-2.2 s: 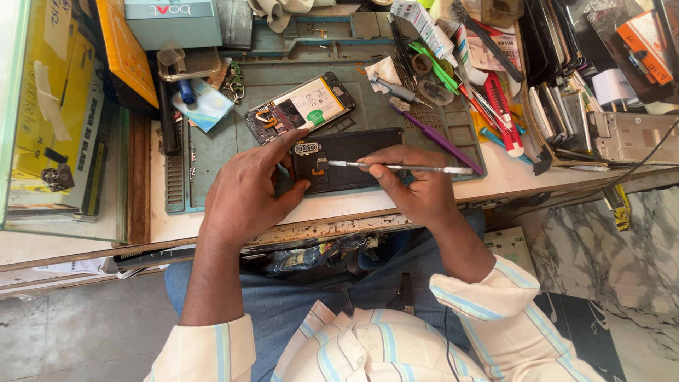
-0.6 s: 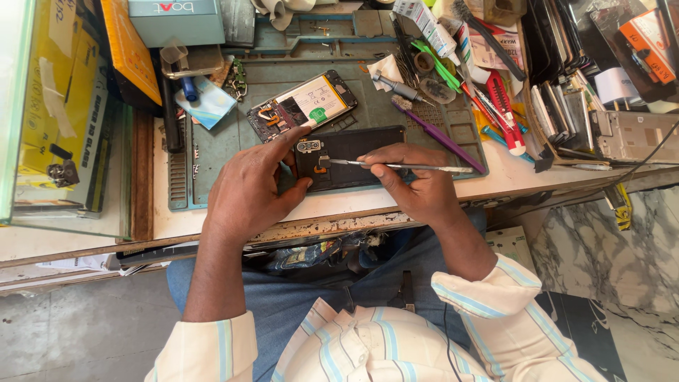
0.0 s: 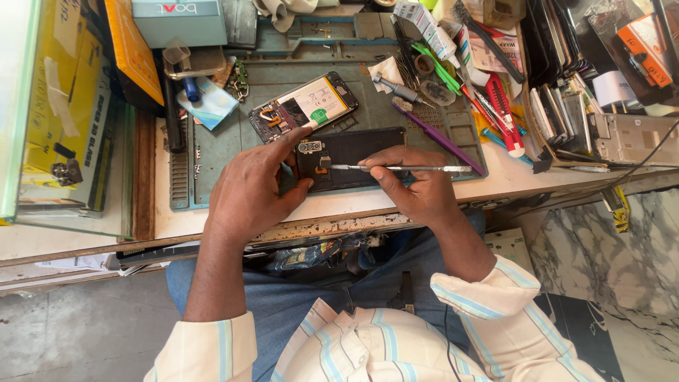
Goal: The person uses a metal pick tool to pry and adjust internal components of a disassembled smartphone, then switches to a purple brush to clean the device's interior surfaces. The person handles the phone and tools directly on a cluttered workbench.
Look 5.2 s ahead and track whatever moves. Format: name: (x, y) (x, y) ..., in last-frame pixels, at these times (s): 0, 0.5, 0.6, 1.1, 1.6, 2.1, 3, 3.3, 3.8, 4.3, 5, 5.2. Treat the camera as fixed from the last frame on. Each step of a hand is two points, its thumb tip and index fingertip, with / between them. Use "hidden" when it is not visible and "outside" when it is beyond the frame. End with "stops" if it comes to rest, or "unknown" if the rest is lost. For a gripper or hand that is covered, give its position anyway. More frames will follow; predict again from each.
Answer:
metal pick tool: (401, 168) (406, 165) (405, 165) (387, 143) (402, 153) (421, 160) (402, 171) (405, 173) (392, 179) (390, 180) (392, 184) (390, 187)
black phone back cover: (351, 160) (355, 157) (354, 156) (335, 135) (351, 140) (377, 146) (358, 159) (360, 161) (350, 161) (348, 166) (353, 167) (353, 168)
left hand: (306, 185)/(308, 122) (306, 184)/(308, 122) (309, 183)/(309, 120) (288, 161)/(288, 95) (299, 166)/(302, 106) (331, 165)/(336, 110) (314, 181)/(316, 127) (316, 184)/(318, 130) (307, 184)/(307, 128) (303, 188)/(303, 132) (308, 190)/(308, 133) (308, 191)/(308, 135)
right hand: (372, 172)/(370, 165) (376, 167)/(372, 161) (377, 168)/(373, 163) (356, 145)/(353, 139) (375, 154)/(372, 150) (393, 162)/(389, 156) (375, 174)/(372, 167) (378, 177)/(374, 170) (363, 182)/(361, 177) (362, 184)/(359, 177) (363, 187)/(360, 180) (361, 190)/(358, 182)

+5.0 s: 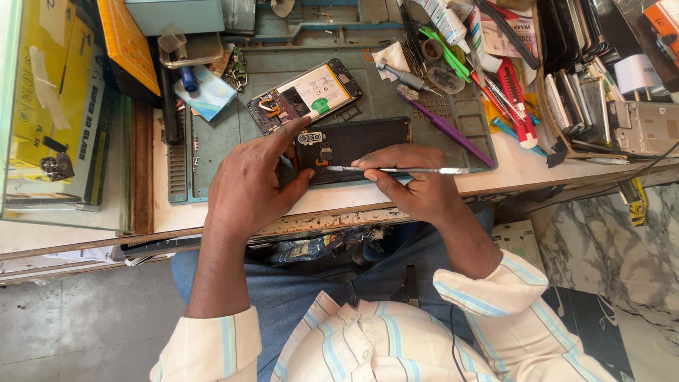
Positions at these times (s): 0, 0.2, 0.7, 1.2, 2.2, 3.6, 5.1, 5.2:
metal pick tool: (398, 170) (395, 173) (402, 167) (404, 165) (409, 168) (412, 173) stops
right hand: (365, 174)/(362, 165) (363, 177)/(361, 168) (371, 170)/(367, 162) (373, 170)/(372, 165) (377, 172)/(375, 166) stops

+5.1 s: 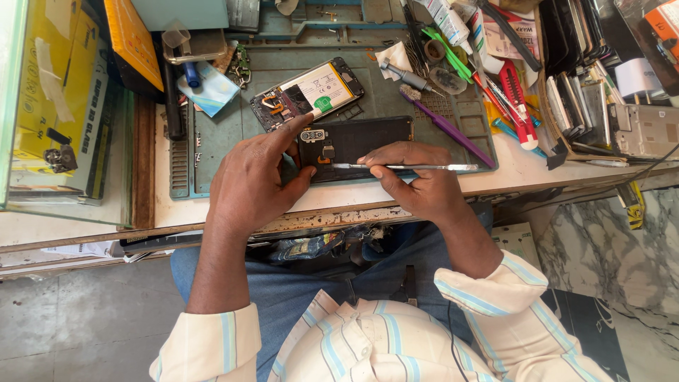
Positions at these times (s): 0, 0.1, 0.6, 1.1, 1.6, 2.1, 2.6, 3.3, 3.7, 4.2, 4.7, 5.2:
right hand: (372, 169)/(371, 162) (370, 170)/(369, 163) (371, 171)/(368, 164) (371, 169)/(370, 163) (372, 170)/(369, 163) (367, 169)/(363, 162) (363, 176)/(360, 166) (367, 173)/(364, 164) (374, 164)/(370, 154) (373, 154)/(369, 144) stops

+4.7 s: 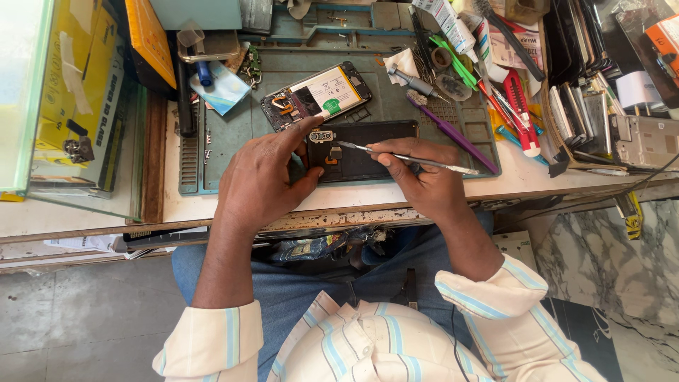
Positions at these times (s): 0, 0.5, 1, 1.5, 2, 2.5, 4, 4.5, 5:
metal pick tool: (407, 158) (405, 159) (402, 161) (406, 158) (402, 165) (399, 166) (406, 163) (400, 164) (470, 135)
right hand: (379, 159)/(375, 147) (377, 159)/(373, 147) (374, 163)/(372, 149) (379, 159)/(375, 145) (376, 164)/(373, 150) (378, 165)/(372, 154) (380, 162)/(374, 152) (379, 164)/(374, 154) (468, 130)/(453, 128)

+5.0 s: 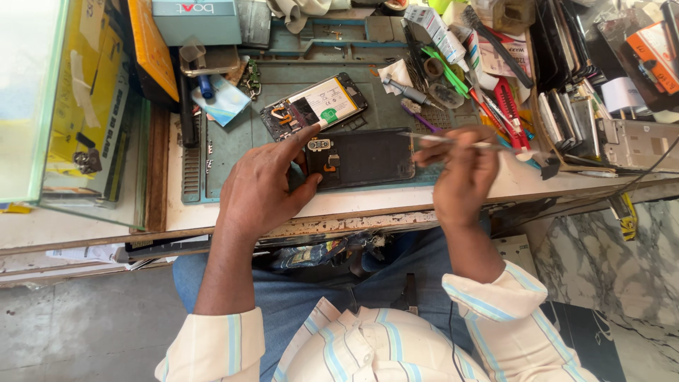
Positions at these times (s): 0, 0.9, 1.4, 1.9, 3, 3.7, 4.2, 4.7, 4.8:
metal pick tool: (465, 142) (493, 142) (462, 172) (473, 157) (470, 159) (480, 161) (471, 166) (483, 167) (484, 167)
left hand: (313, 180)/(314, 122) (337, 207)/(317, 126) (337, 200)/(325, 128) (336, 194)/(325, 130) (334, 192)/(323, 140) stops
right hand: (462, 137)/(448, 136) (466, 135)/(455, 134) (435, 148)/(438, 136) (436, 144)/(432, 141) (430, 144)/(427, 142) (437, 144)/(432, 149) (434, 147)/(431, 154) (448, 157)/(435, 165) (448, 157)/(434, 166)

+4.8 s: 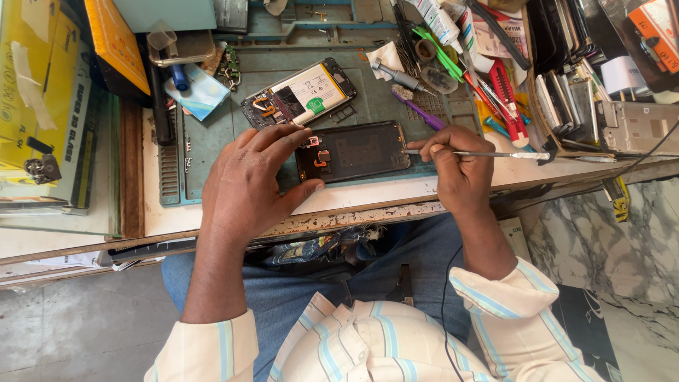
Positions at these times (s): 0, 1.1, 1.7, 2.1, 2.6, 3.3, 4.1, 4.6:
metal pick tool: (475, 154) (476, 155) (470, 158) (467, 156) (463, 158) (456, 151) (458, 152) (446, 161)
left hand: (317, 186)/(303, 131) (317, 186)/(303, 133) (317, 186)/(303, 132) (318, 188)/(304, 133) (318, 188)/(304, 133) (319, 187)/(304, 134) (322, 187)/(305, 132) (312, 168)/(290, 131)
right hand: (438, 145)/(425, 154) (436, 144)/(424, 155) (433, 145)/(422, 155) (429, 137)/(423, 145) (426, 138)/(420, 143) (419, 134)/(415, 132) (422, 133)/(418, 134) (415, 139)/(420, 132)

